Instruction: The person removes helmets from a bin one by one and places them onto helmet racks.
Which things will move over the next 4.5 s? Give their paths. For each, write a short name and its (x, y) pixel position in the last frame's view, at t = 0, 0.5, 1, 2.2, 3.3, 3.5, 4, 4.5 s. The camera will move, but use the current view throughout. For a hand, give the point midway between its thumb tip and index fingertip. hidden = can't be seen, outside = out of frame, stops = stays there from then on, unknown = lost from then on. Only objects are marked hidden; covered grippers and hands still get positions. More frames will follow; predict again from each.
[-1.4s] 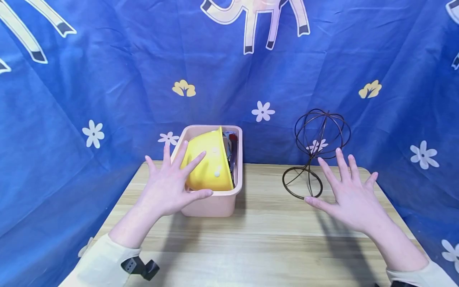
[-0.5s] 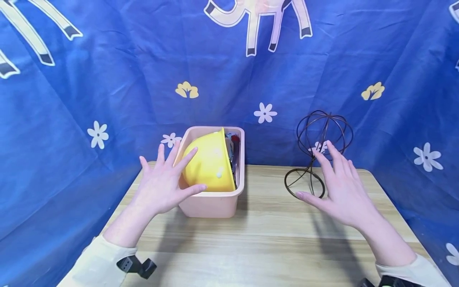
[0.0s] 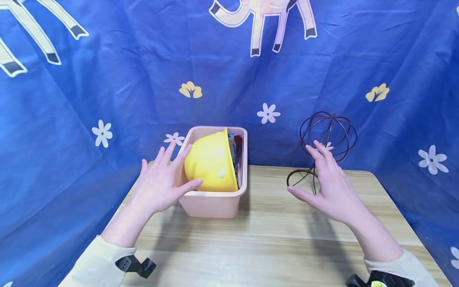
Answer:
left hand: (183, 162) (174, 159) (171, 158) (168, 157) (163, 165) stops
right hand: (286, 167) (275, 163) (264, 161) (251, 161) (243, 161) (240, 160) (231, 155) (224, 154)

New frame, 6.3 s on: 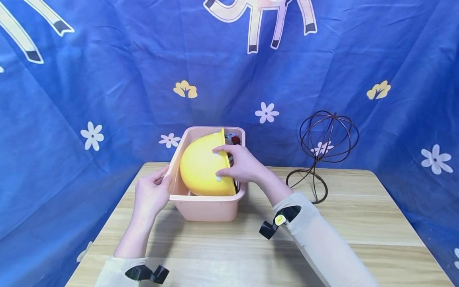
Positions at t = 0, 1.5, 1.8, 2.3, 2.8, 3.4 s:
yellow hard hat: (208, 166) (211, 155) (213, 151) (218, 147) (222, 141) (236, 134)
right hand: (202, 163) (216, 149) (219, 144) (226, 139) (232, 130) (246, 119)

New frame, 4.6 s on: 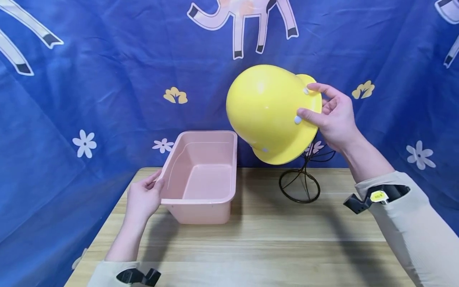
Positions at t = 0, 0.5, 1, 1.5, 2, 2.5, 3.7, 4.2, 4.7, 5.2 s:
yellow hard hat: (273, 112) (289, 110) (304, 112) (315, 116) (321, 121) (321, 126) (315, 132) stops
right hand: (291, 100) (310, 99) (326, 105) (340, 112) (346, 121) (343, 129) (337, 137) (335, 141) (334, 145) (336, 145)

